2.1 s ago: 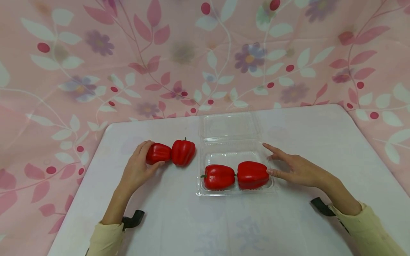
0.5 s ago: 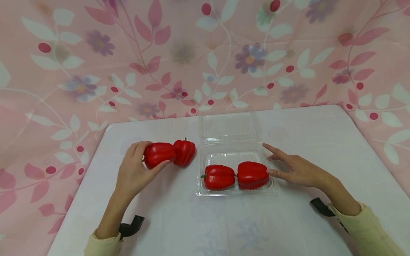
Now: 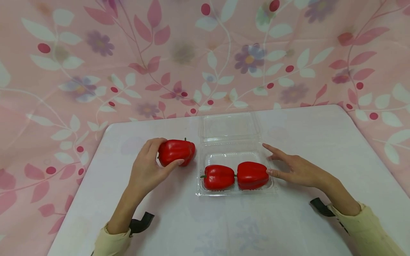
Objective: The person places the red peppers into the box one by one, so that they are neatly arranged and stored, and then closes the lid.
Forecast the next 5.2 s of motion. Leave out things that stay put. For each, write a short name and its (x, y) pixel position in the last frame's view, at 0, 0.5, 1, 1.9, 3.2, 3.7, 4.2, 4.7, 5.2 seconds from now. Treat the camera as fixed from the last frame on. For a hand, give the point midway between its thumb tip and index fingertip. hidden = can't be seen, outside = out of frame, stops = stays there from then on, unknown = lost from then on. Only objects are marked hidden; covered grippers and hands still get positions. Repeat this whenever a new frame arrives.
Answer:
red bell pepper: (174, 152) (191, 151) (204, 149) (225, 147) (245, 150) (245, 150) (246, 150) stops
left hand: (173, 152) (190, 152) (204, 149) (224, 147) (245, 151) (245, 151) (241, 152) stops

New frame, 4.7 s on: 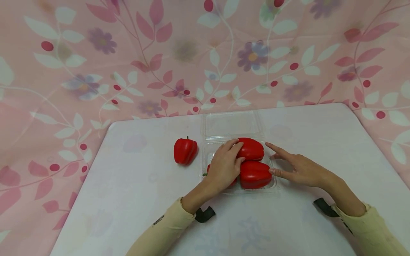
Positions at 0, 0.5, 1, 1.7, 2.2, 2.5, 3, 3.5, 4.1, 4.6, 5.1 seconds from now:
left hand: (243, 152) (245, 153) (243, 155) (229, 150) (218, 148) (210, 147) (198, 144) (188, 144) (184, 143) stops

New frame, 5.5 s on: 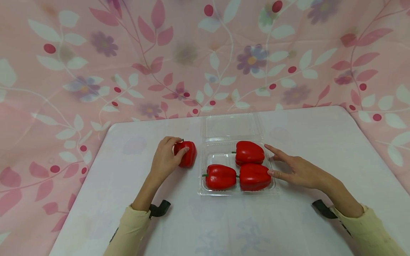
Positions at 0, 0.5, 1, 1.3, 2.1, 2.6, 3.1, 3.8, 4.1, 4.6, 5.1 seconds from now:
red bell pepper: (185, 154) (185, 154) (186, 155) (185, 155) (186, 154) (186, 155) (184, 154) (184, 147) (188, 146) (198, 146) (211, 148)
left hand: (183, 146) (182, 146) (182, 145) (182, 146) (186, 154) (185, 155) (183, 154) (183, 147) (186, 144) (196, 145) (209, 148)

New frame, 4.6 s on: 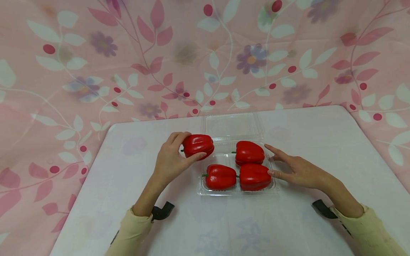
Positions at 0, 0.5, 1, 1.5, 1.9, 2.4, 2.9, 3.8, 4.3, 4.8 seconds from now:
red bell pepper: (198, 146) (210, 148) (218, 149) stops
left hand: (196, 145) (209, 148) (216, 150) (219, 151) (216, 152) (215, 156) (217, 156) (203, 144) (198, 135) (198, 130)
right hand: (267, 162) (267, 162) (267, 162) (267, 162) (267, 161) (267, 161) (267, 162) (268, 150) (267, 130) (264, 123)

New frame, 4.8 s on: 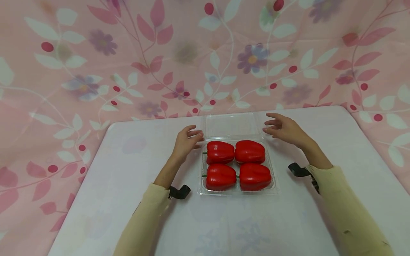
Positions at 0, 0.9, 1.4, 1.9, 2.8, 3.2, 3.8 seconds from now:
clear plastic box lid: (232, 124) (230, 110) (231, 112) (234, 139) (235, 158) (235, 162) (235, 163)
left hand: (198, 130) (197, 127) (195, 132) (194, 141) (195, 159) (197, 165) (198, 175)
right hand: (265, 123) (262, 116) (266, 126) (271, 139) (270, 158) (270, 165) (271, 170)

